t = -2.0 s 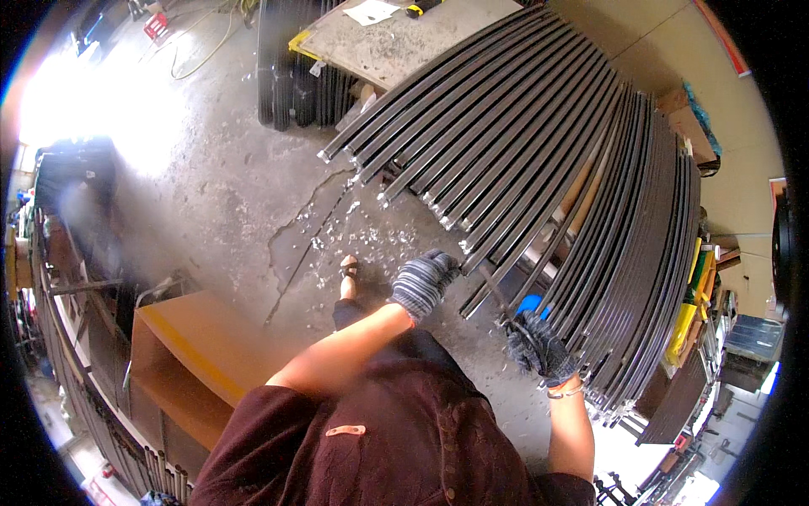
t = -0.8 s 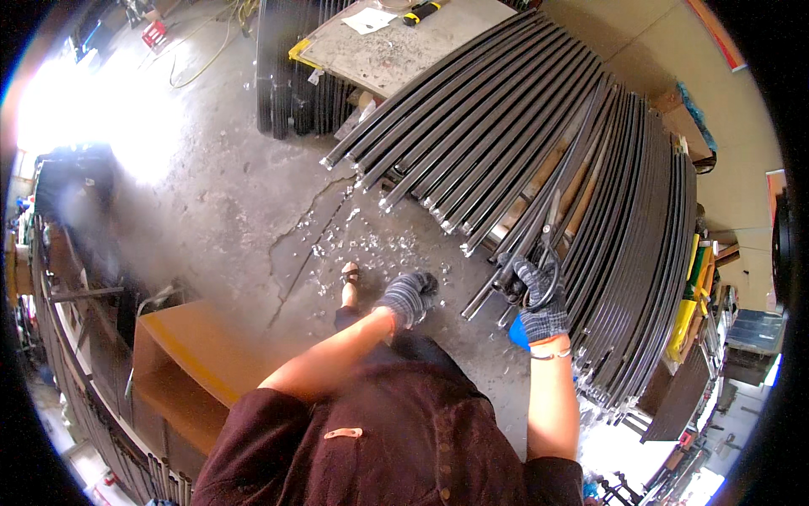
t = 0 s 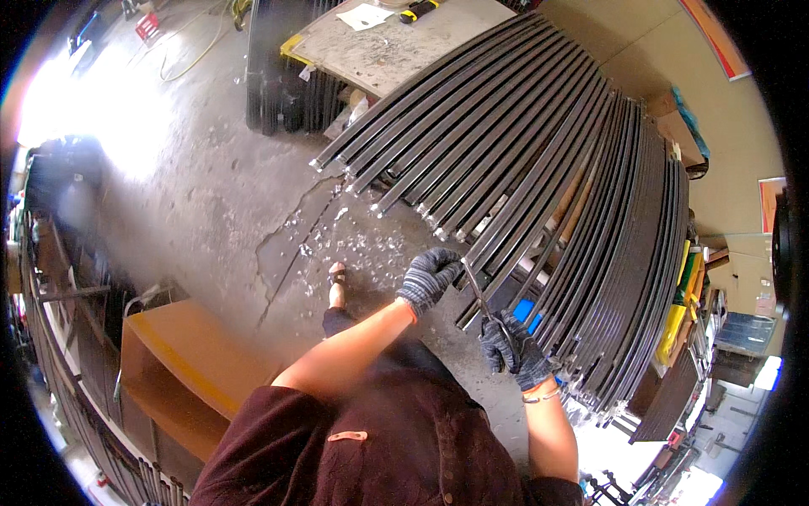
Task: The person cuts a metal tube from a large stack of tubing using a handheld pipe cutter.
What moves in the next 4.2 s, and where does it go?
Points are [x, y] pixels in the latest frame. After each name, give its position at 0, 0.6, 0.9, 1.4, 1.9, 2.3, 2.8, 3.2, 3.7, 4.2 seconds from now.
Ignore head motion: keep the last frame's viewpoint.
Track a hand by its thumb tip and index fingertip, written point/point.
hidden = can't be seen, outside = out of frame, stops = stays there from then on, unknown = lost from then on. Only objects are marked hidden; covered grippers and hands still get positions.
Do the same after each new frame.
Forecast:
large metal scissors: [488, 312] [520, 304] [521, 230] [527, 236] [521, 234] [522, 247] [504, 238] [505, 301] [476, 325] [469, 317]
long dark metal tube: [544, 173] [539, 182] [547, 173] [547, 188] [543, 180] [541, 182] [534, 181] [529, 182] [517, 186] [527, 180]
left hand: [459, 267]/[459, 262] [451, 272]/[450, 265] [457, 289]/[456, 279] [457, 281]/[460, 267] [459, 288]/[462, 285] [470, 304]/[469, 307] [454, 280]/[451, 293] [450, 293]/[448, 295] [438, 305]/[440, 305] [429, 319]/[429, 317]
right hand: [504, 315]/[486, 330] [534, 304]/[519, 316] [492, 240]/[501, 239] [496, 244]/[498, 233] [495, 242]/[500, 227] [496, 246]/[499, 226] [473, 248]/[476, 245] [521, 302]/[502, 313] [480, 339]/[479, 331] [484, 320]/[476, 334]

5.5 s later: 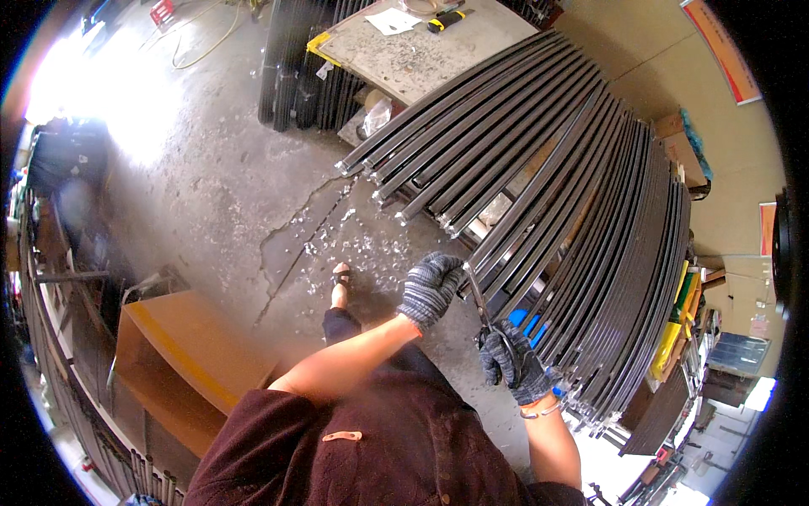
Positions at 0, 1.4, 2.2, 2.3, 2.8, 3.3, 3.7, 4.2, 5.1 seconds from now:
large metal scissors: [484, 316] [498, 325] [534, 230] [538, 225] [529, 222] [509, 316] [470, 333] [467, 312] [485, 325]
long dark metal tube: hidden hidden hidden hidden hidden hidden hidden [527, 154] [550, 190]
left hand: [458, 274]/[457, 265] [470, 274]/[465, 263] [470, 300]/[478, 287] [466, 287]/[466, 278] [463, 294]/[471, 290] [449, 281]/[449, 274] [438, 288]/[439, 288] [438, 304]/[440, 298] [465, 282]/[462, 273]
right hand: [502, 326]/[482, 346] [525, 350]/[517, 338] [504, 238]/[507, 233] [508, 237]/[510, 228] [503, 234]/[508, 225] [526, 308]/[506, 314] [474, 349]/[484, 334] [487, 309]/[470, 321] [503, 344]/[490, 352]

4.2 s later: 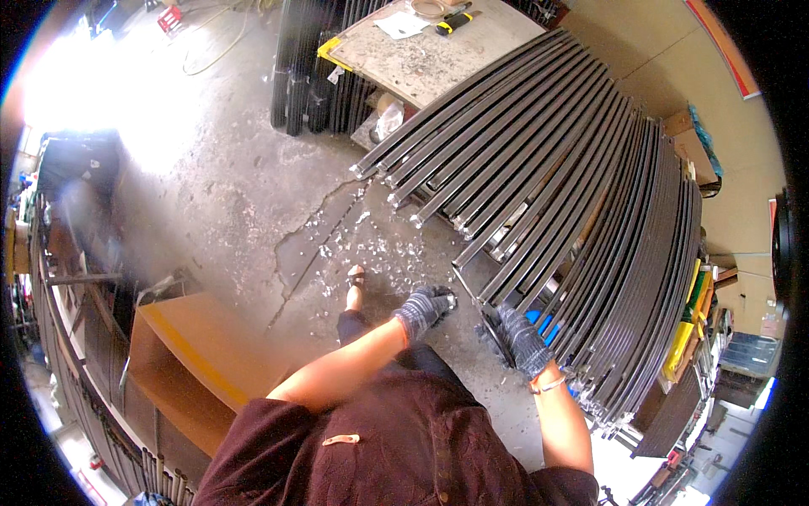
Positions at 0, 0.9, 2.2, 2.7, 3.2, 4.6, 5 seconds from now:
large metal scissors: [482, 312] [499, 325] [545, 254] [555, 243] [543, 240] [474, 333] [483, 330]
long dark metal tube: [538, 154] [561, 190] [566, 204] [565, 201] [556, 196] stops
left hand: [453, 304]/[455, 299] [479, 282]/[476, 274] [482, 312]/[477, 306] [477, 307]/[476, 299] [467, 311]/[482, 314] [450, 319]/[449, 323] [436, 314]/[439, 316]
right hand: [501, 310]/[484, 321] [517, 344]/[504, 352] [530, 272]/[528, 266] [525, 255]/[523, 244] [515, 250]/[520, 231] [476, 352]/[485, 345] [504, 332]/[489, 338]

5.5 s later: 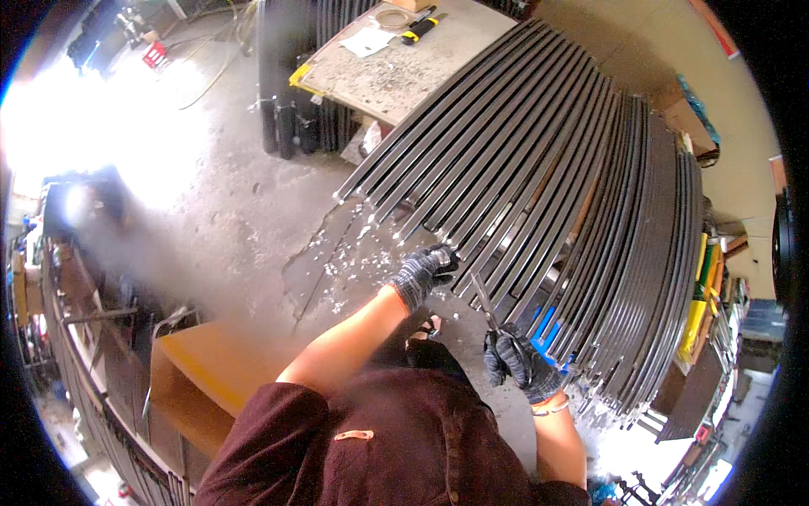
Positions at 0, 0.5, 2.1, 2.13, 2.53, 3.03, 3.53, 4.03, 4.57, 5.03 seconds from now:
large metal scissors: [490, 316] [468, 307] [520, 205] [520, 208] [537, 226] [529, 217] [458, 324] [468, 316] [475, 292] [472, 305]
long dark metal tube: [533, 162] [525, 155] [524, 159] [524, 158] [528, 174] [523, 169] [508, 172] [510, 172] hidden hidden
left hand: [445, 255]/[449, 251] [449, 271]/[449, 263] [441, 283]/[459, 280] [442, 281]/[458, 281] [454, 309]/[457, 301] [455, 299]/[461, 305] [416, 289]/[423, 295] [424, 319]/[428, 309] [451, 248]/[453, 245] [440, 269]/[441, 257]
right hand: [500, 341]/[489, 347] [479, 317]/[466, 327] [500, 210]/[496, 207] [497, 214]/[495, 210] [513, 239]/[502, 227] [499, 227]/[494, 224] [479, 343]/[468, 337] [483, 302]/[471, 323] [493, 313]/[478, 328] [484, 326]/[479, 330]

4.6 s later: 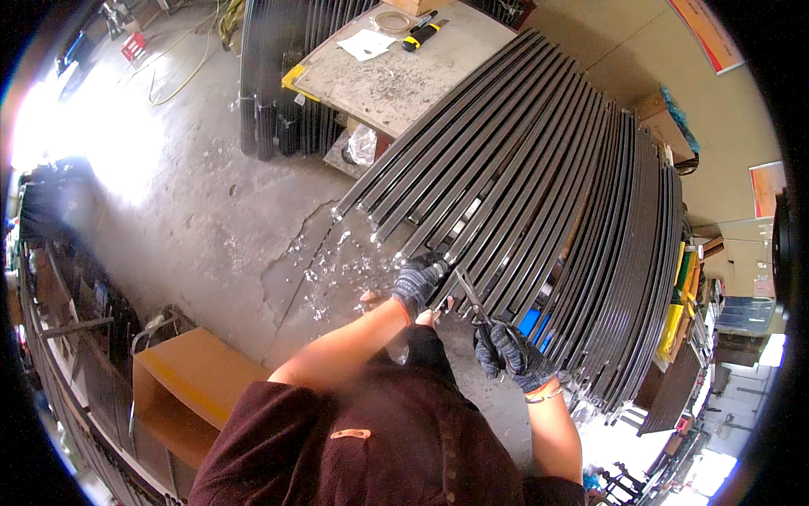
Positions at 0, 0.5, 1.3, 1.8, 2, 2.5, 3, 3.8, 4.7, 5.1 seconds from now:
large metal scissors: [479, 311] [475, 323] [513, 241] [514, 236] [512, 241] [502, 234] [447, 329] [430, 302] [498, 273] [489, 221]
long dark metal tube: [514, 164] [516, 178] [525, 191] [521, 188] [518, 191] [511, 185] [496, 181] [499, 177] hidden hidden
long dark metal tube: hidden [482, 160] [482, 160] [482, 160] [482, 160] [482, 160] [482, 160] [482, 158] [486, 168] [492, 173]
left hand: [447, 264]/[448, 259] [442, 288]/[443, 276] [450, 323]/[455, 304] [446, 293]/[450, 291] [446, 296]/[449, 294] [446, 310]/[457, 315] [417, 309]/[415, 312] [406, 266]/[412, 261] [413, 286]/[412, 276] [436, 318]/[439, 300]
right hand: [499, 332]/[481, 345] [488, 344]/[481, 347] [478, 251]/[488, 246] [486, 250]/[488, 242] [493, 253]/[487, 247] [479, 252]/[478, 256] [461, 343]/[452, 348] [447, 324]/[440, 335] [496, 293]/[486, 294] [456, 229]/[464, 230]

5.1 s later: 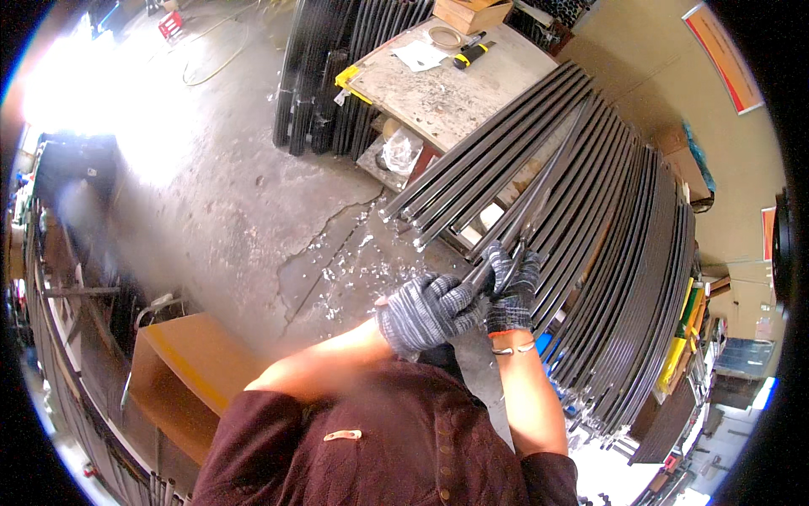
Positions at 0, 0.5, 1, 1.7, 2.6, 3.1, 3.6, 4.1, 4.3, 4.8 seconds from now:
large metal scissors: [523, 238] [532, 230] [517, 249] [452, 297] [515, 289] [510, 223] [507, 217] [474, 329] [456, 318] [448, 320]
long dark metal tube: [503, 164] [503, 164] [500, 163] [507, 161] [517, 175] [517, 183] [512, 181] [501, 180] [500, 185] [499, 188]
left hand: [470, 323]/[476, 306] [474, 343]/[479, 333] [422, 261]/[422, 248] [431, 243]/[435, 247] [429, 276]/[435, 262] [450, 308]/[461, 288] [436, 300]/[446, 286] [419, 283]/[422, 273] [419, 298]/[425, 284] [418, 291]/[420, 294]
right hand: [494, 243]/[500, 244] [512, 237]/[511, 230] [492, 258]/[498, 266] [459, 312]/[457, 333] [526, 296]/[512, 303] [479, 233]/[488, 234] [482, 228]/[481, 219] [473, 334]/[476, 321] [451, 346]/[460, 319] [446, 337]/[460, 322]

